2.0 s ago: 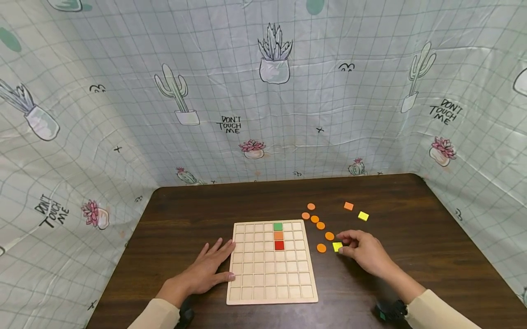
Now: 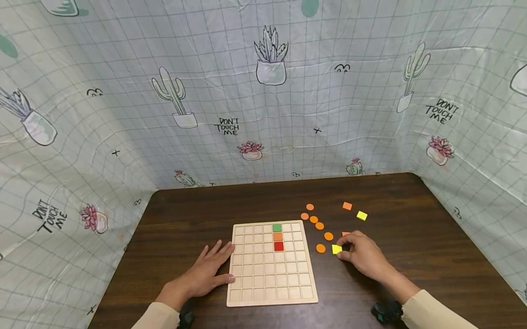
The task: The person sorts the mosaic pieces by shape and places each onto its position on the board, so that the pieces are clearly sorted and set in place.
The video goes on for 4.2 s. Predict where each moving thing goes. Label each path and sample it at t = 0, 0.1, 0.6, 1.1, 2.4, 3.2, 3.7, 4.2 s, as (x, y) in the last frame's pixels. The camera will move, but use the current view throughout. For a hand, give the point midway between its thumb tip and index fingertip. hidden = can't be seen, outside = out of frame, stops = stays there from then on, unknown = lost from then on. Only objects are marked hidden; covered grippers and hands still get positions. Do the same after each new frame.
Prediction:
yellow square tile: (337, 249) (336, 247) (341, 244) (341, 242) (305, 234) (284, 245) (281, 251) (280, 255)
right hand: (337, 249) (337, 248) (342, 242) (343, 241) (309, 234) (289, 245) (284, 251) (283, 254)

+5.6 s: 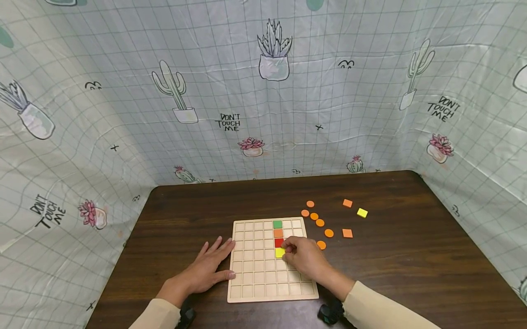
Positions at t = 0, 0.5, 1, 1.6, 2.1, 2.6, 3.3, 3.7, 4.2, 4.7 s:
right hand: (284, 252) (285, 249) (298, 237) (331, 225) (347, 226) (347, 232) (346, 231) (347, 232) (347, 231) (350, 226)

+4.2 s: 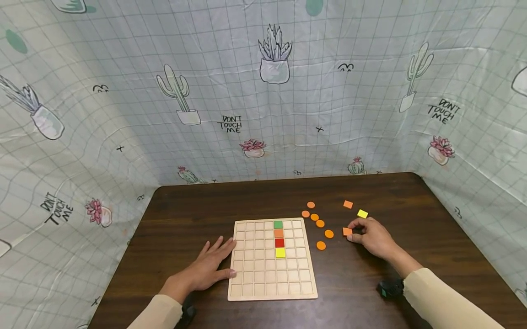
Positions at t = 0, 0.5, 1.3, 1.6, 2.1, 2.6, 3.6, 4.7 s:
orange square tile: (348, 232) (349, 227) (356, 224) (354, 227) (350, 229) (339, 233) (302, 246) (284, 259)
right hand: (347, 232) (350, 227) (357, 225) (354, 226) (351, 229) (341, 233) (305, 245) (286, 259)

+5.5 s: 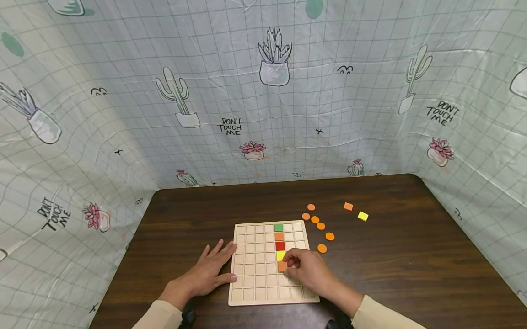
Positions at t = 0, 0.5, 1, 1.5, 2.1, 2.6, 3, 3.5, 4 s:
right hand: (285, 266) (285, 268) (284, 268) (284, 267) (285, 266) (285, 263) (289, 257) (305, 240) (325, 226)

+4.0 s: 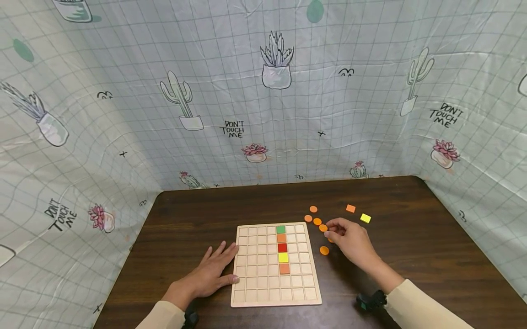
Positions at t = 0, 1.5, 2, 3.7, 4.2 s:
right hand: (327, 228) (366, 218) stops

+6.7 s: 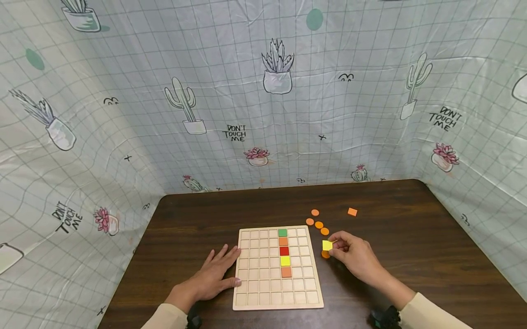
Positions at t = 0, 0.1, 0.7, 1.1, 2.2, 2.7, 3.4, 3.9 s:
yellow square tile: (328, 245) (324, 247) (306, 261) (297, 271) (288, 283) stops
right hand: (330, 245) (327, 247) (310, 261) (301, 270) (292, 282) (291, 282) (292, 283) (295, 274)

